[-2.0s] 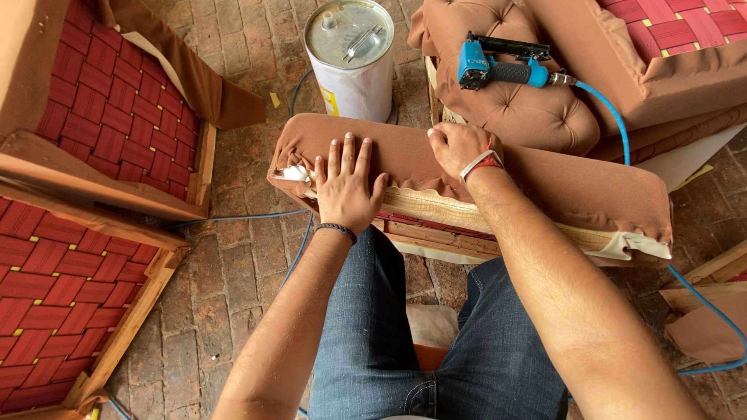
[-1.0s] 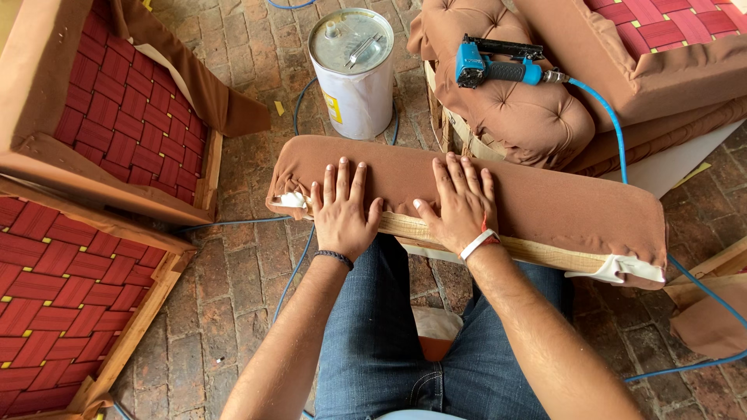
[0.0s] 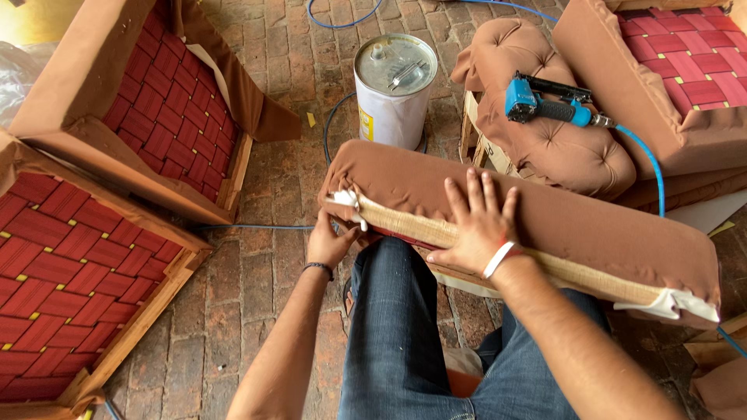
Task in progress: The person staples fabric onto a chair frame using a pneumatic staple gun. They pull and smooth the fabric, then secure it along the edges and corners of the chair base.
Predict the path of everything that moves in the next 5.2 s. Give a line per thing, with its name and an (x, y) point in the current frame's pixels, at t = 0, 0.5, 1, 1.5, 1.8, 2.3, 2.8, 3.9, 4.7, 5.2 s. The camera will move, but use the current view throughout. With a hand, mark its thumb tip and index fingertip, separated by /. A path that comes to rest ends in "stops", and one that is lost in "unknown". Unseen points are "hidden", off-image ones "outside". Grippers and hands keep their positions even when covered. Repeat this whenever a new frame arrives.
chair frame covered in brown fabric: (514, 231) (528, 225) (455, 151) (452, 169) (499, 195) (492, 199) (506, 203) (469, 144) (485, 205) (512, 208)
left hand: (351, 229)/(330, 208) (363, 210)/(355, 203) (442, 76)/(470, 29) (556, 162)/(595, 135) (483, 212)/(503, 152) (492, 209)/(497, 157) (410, 209)/(408, 155) (503, 132)/(534, 50) (598, 295)/(626, 243) (427, 167)/(415, 132)
right hand: (434, 253)/(455, 178) (457, 235)/(446, 191) (547, 175)/(598, 134) (548, 225)/(624, 199) (681, 239)/(684, 226) (606, 232)/(641, 210) (488, 230)/(525, 169) (617, 172)/(644, 135) (634, 276)/(642, 267) (615, 214)/(644, 187)

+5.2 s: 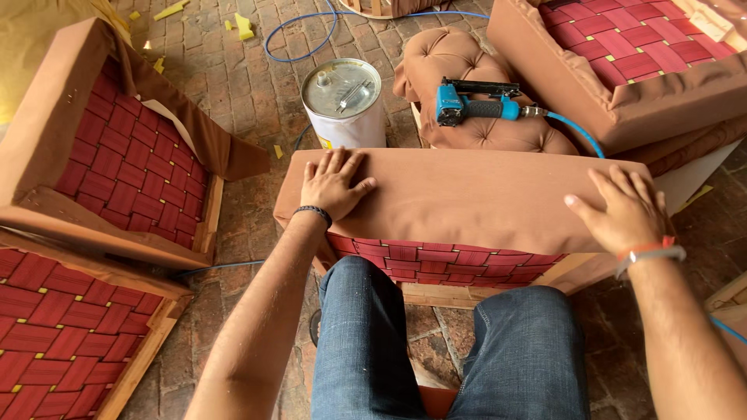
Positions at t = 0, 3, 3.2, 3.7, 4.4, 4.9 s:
chair frame covered in brown fabric: (467, 210) (419, 197) (464, 207) (456, 217) (462, 212) (469, 211)
left hand: (377, 182)/(362, 150) (443, 258)/(444, 226) (430, 253)/(437, 217) (441, 242)/(454, 221) (436, 225)/(439, 221) (441, 217)/(440, 215)
right hand: (567, 200)/(592, 169) (494, 242)/(481, 201) (493, 255)/(488, 215) (492, 256)/(477, 225) (503, 232)/(484, 225) (497, 243)/(490, 225)

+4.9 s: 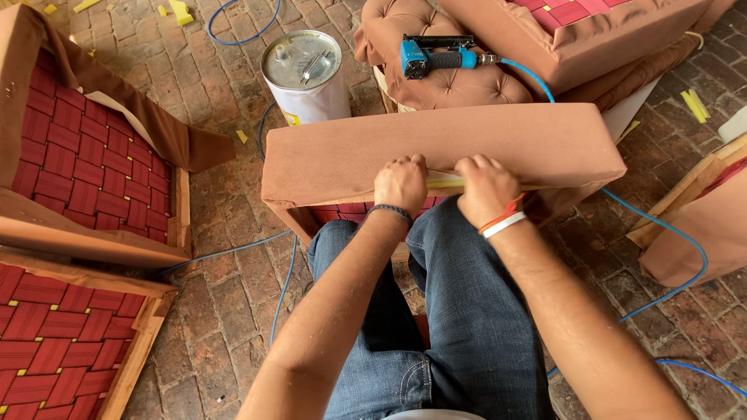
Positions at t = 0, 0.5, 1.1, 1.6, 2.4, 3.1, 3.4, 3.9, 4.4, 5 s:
chair frame covered in brown fabric: (441, 161) (441, 161) (438, 163) (436, 163) (417, 174) (446, 174) (449, 163) (447, 166) (438, 162) (438, 170)
left hand: (417, 171)/(415, 170) (433, 167)/(420, 172) (420, 197)/(418, 187) (422, 197)/(420, 181) (415, 194)/(415, 184) (418, 138)/(417, 144) (474, 170)/(489, 144) (438, 198)/(444, 159) (438, 207)/(462, 158) (439, 211)/(465, 166)
right hand: (470, 185)/(462, 171) (434, 185)/(441, 165) (444, 198)/(446, 179) (430, 199)/(437, 167) (435, 190)/(438, 185) (463, 213)/(459, 216) (459, 221)/(456, 221) (439, 214)/(439, 220) (437, 206)/(440, 210) (443, 100)/(445, 61)

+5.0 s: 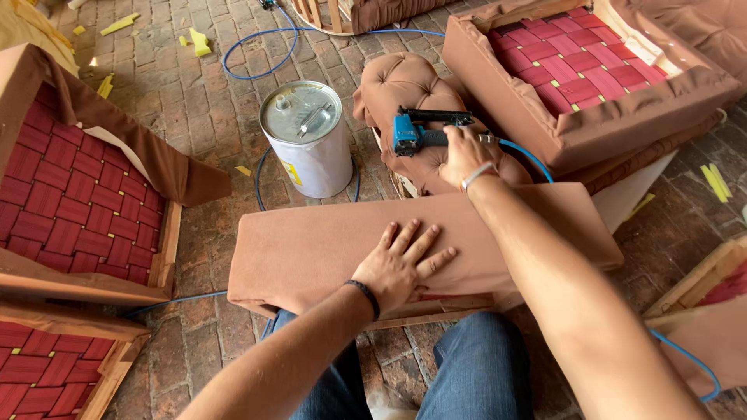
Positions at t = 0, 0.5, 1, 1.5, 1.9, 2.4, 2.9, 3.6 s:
blue pneumatic staple gun: (428, 132) (441, 155) (469, 335) (450, 319) (458, 318) (456, 323) (529, 376) (478, 366)
left hand: (424, 292)/(455, 248) (431, 291)/(452, 242) (419, 272)/(449, 227) (415, 269)/(447, 224) (413, 271)/(447, 224) (417, 265)/(447, 224) (416, 267)/(449, 220) (445, 372)/(423, 311)
right hand: (440, 167)/(445, 128) (463, 173)/(449, 142) (472, 345)/(478, 303) (447, 332)/(457, 299) (455, 328)/(467, 296) (468, 339)/(468, 301) (530, 377)/(506, 341) (490, 369)/(463, 325)

